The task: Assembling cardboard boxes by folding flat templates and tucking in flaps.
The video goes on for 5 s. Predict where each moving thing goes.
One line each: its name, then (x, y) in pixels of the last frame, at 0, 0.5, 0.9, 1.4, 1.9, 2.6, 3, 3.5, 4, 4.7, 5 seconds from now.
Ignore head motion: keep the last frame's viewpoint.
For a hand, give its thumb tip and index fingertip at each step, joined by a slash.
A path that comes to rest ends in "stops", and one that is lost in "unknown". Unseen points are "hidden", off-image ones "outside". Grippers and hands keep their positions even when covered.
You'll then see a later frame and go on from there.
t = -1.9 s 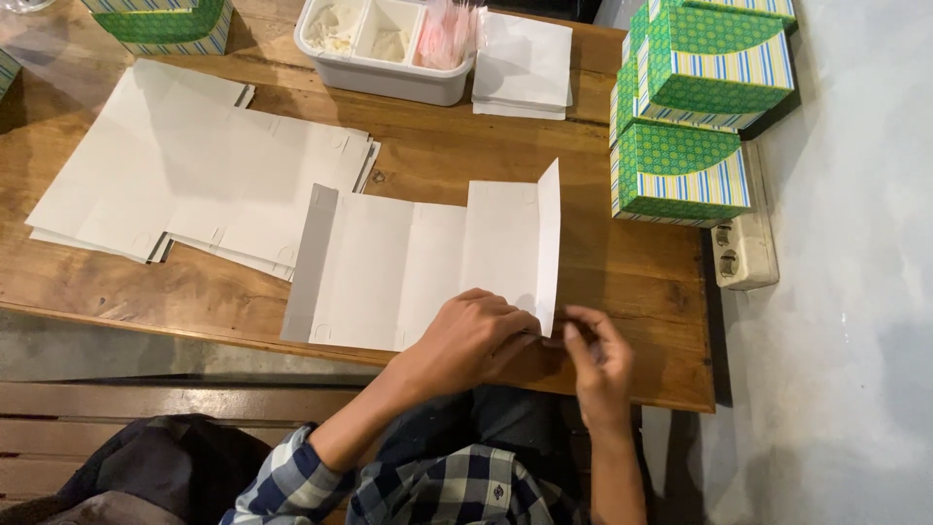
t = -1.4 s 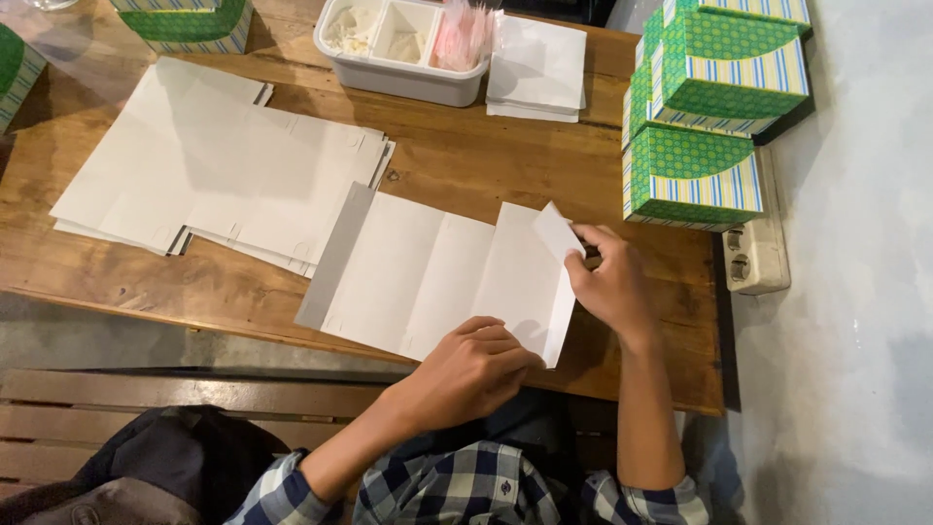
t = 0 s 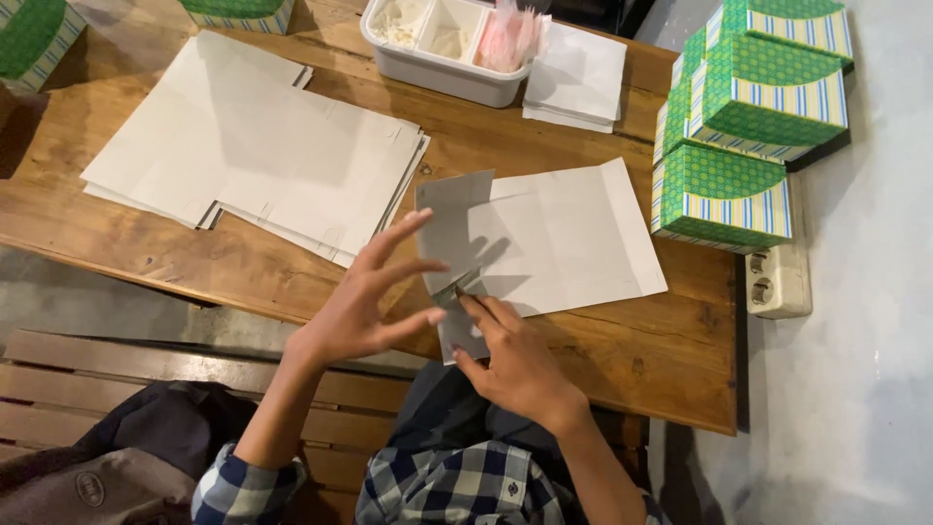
white and green cardboard box template: (532, 248) (526, 243) (524, 227) (520, 220) (516, 215) (518, 203) (524, 198) (528, 201) stops
left hand: (447, 321)/(449, 276) (426, 276)/(430, 268) (427, 273)/(438, 259) (439, 273)/(438, 263) (449, 280)/(448, 276) (451, 280)/(457, 271) (454, 281)/(459, 268) (449, 288)/(459, 275) (462, 305)/(460, 281) (456, 300)/(460, 290) (461, 307)/(463, 293)
right hand: (450, 344)/(458, 296) (452, 356)/(450, 316) (476, 300)/(465, 300) (466, 292)/(458, 293) (473, 297)/(457, 293) (472, 278)/(463, 282) (473, 276)/(471, 278) (471, 277)/(473, 284) (466, 283)/(472, 285) (472, 287)/(477, 282) (471, 291)/(476, 286)

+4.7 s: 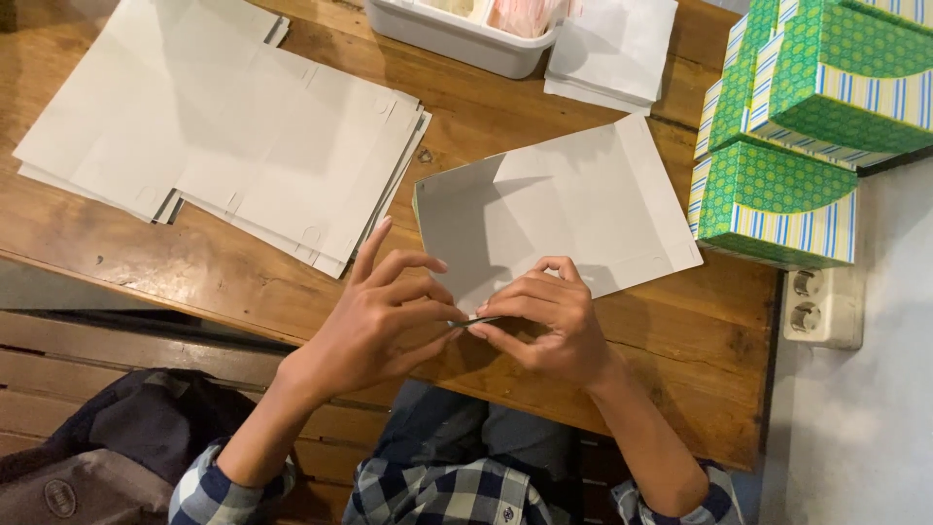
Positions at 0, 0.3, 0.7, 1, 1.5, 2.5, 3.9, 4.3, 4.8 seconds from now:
white and green cardboard box template: (551, 216) (551, 221) (555, 224) (557, 228) (558, 231) (552, 250) (501, 223) (494, 229) (564, 230)
left hand: (453, 333)/(458, 323) (459, 341)/(462, 326) (458, 328)/(463, 325) (454, 326)/(463, 324) (463, 323)/(464, 315) (455, 330)/(457, 328) (485, 329)/(499, 312) (497, 337)/(506, 316) (488, 320)/(506, 304)
right hand: (473, 324)/(480, 319) (472, 326)/(478, 324) (478, 323)/(480, 327) (478, 318)/(479, 323) (496, 317)/(495, 312) (565, 313)/(563, 311) (515, 401)/(537, 403) (530, 314)/(572, 260) (578, 302)/(566, 294)

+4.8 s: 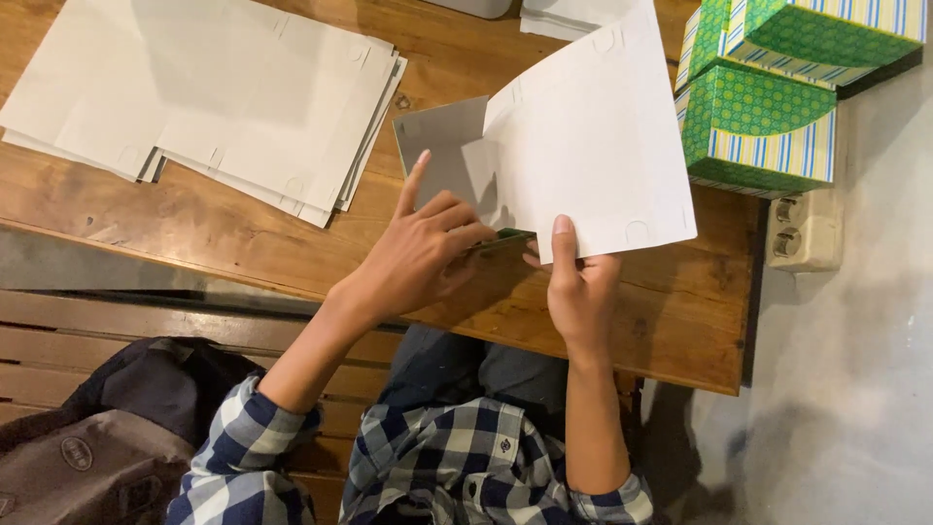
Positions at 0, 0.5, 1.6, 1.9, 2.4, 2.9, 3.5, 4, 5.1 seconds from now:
white and green cardboard box template: (542, 157) (523, 159) (535, 174) (532, 175) (531, 176) (506, 183) (497, 188) (500, 189) (470, 195)
left hand: (473, 255)/(490, 238) (475, 250)/(486, 247) (462, 273)/(481, 278) (459, 269)/(478, 269) (456, 275)/(469, 267) (471, 266)/(470, 245) (438, 263)/(446, 264) (418, 272)/(429, 285) (437, 273)/(442, 284)
right hand: (557, 225)/(547, 222) (549, 229)/(536, 236) (570, 239)/(555, 245) (554, 236)/(540, 229) (557, 243)/(548, 234) (518, 255)/(534, 220) (525, 257)/(530, 246) (478, 270)/(524, 238) (492, 271)/(484, 319)

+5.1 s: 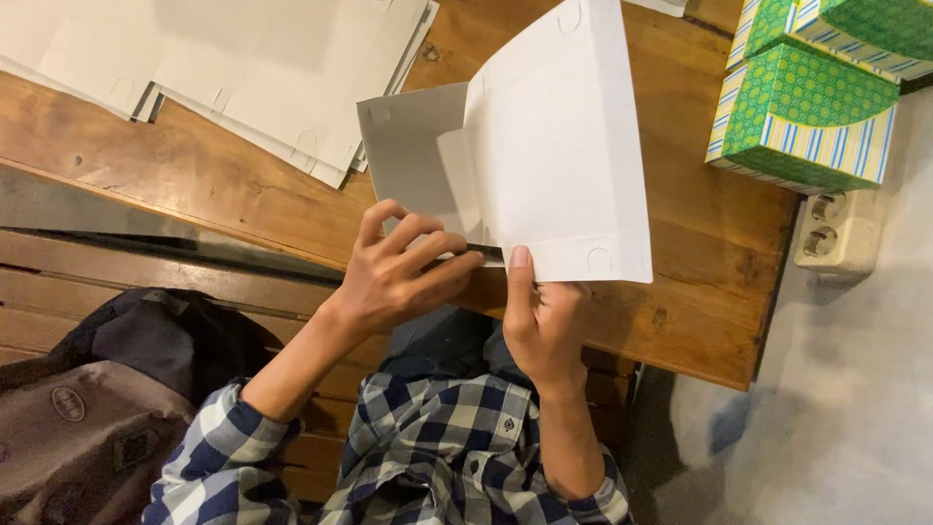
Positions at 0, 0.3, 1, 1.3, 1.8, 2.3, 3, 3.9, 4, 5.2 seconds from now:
white and green cardboard box template: (507, 168) (505, 169) (468, 171) (490, 164) (434, 161) (448, 152) (522, 159) (521, 170) (525, 172) (514, 217)
left hand: (465, 251)/(468, 263) (460, 260)/(462, 271) (460, 268)/(470, 268) (464, 265)/(474, 265) (465, 263)/(465, 268) (473, 252)/(462, 264) (480, 249)/(485, 257) (528, 217)/(490, 168) (536, 223)/(495, 199) (488, 235)/(502, 224)
right hand: (524, 253)/(508, 303) (521, 255)/(505, 283) (488, 257)/(514, 232) (518, 237)/(547, 248) (523, 251)/(528, 282) (530, 249)/(552, 246) (558, 231)/(543, 275) (580, 253)/(577, 203) (558, 259)/(555, 217) (527, 231)/(535, 233)

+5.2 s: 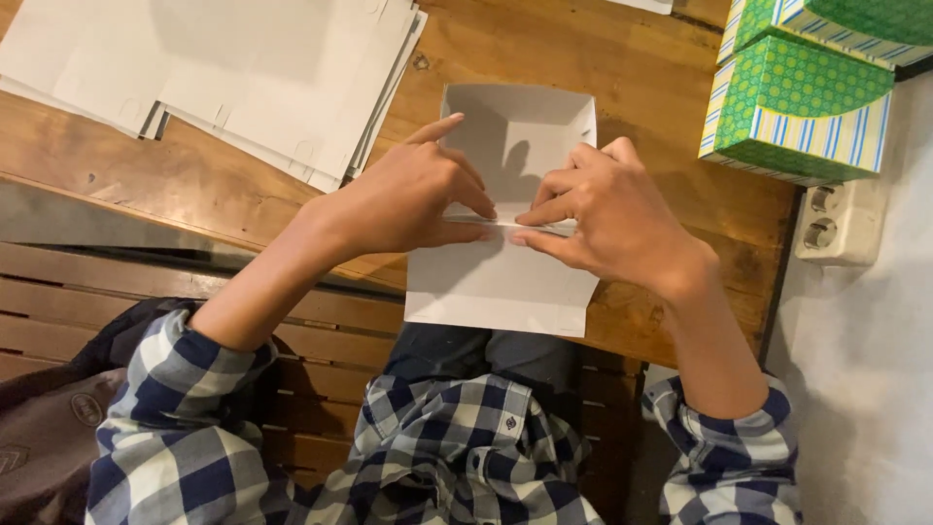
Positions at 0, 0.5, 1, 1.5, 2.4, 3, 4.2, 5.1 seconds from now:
white and green cardboard box template: (506, 216) (506, 219) (508, 217) (509, 215) (554, 151) (547, 146) (510, 141) (511, 146)
left hand: (481, 234)/(495, 224) (480, 232)/(473, 223) (463, 228)/(461, 219) (464, 227)/(453, 224) (503, 241)/(508, 200) (478, 220)/(493, 222) (474, 222)/(480, 222) (471, 217)/(484, 218)
right hand: (518, 229)/(526, 231) (516, 224)/(521, 231) (540, 227)/(546, 237) (547, 245)/(550, 233) (548, 241)/(549, 215) (532, 220)/(536, 217) (491, 201)/(487, 208) (496, 202)/(496, 210)

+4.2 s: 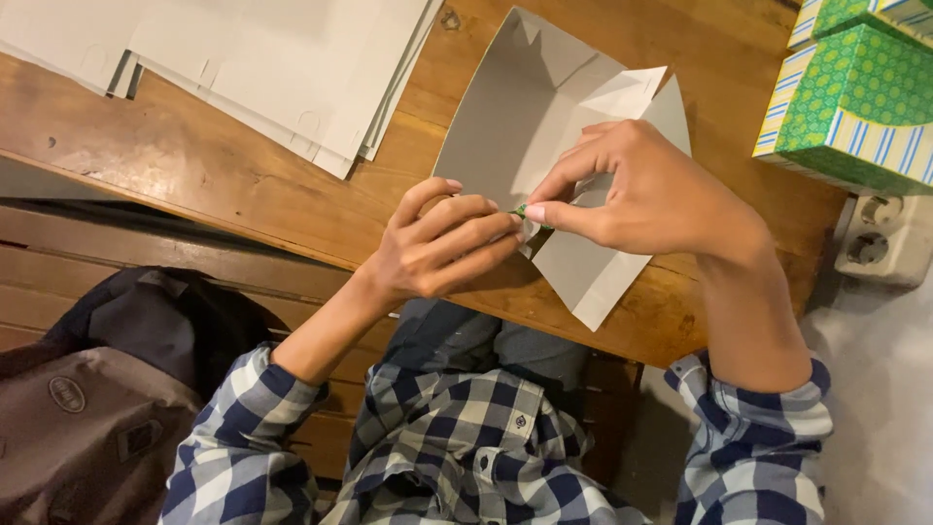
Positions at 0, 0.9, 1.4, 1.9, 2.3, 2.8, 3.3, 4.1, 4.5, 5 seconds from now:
left hand: (511, 236)/(517, 234) (506, 228)/(522, 230) (510, 235)/(524, 232) (513, 257)/(500, 238) (519, 248)/(493, 238) (514, 247)/(493, 236) (513, 247)/(496, 236) (499, 231)/(504, 238) (510, 241)/(491, 218) (522, 253)/(505, 241)
right hand: (532, 211)/(525, 218) (537, 213)/(534, 221) (532, 221)/(538, 231) (529, 223)/(536, 235) (522, 229)/(524, 234) (523, 229)/(520, 238) (515, 236)/(515, 241) (519, 240)/(514, 244) (512, 247)/(518, 253) (508, 292)/(540, 251)

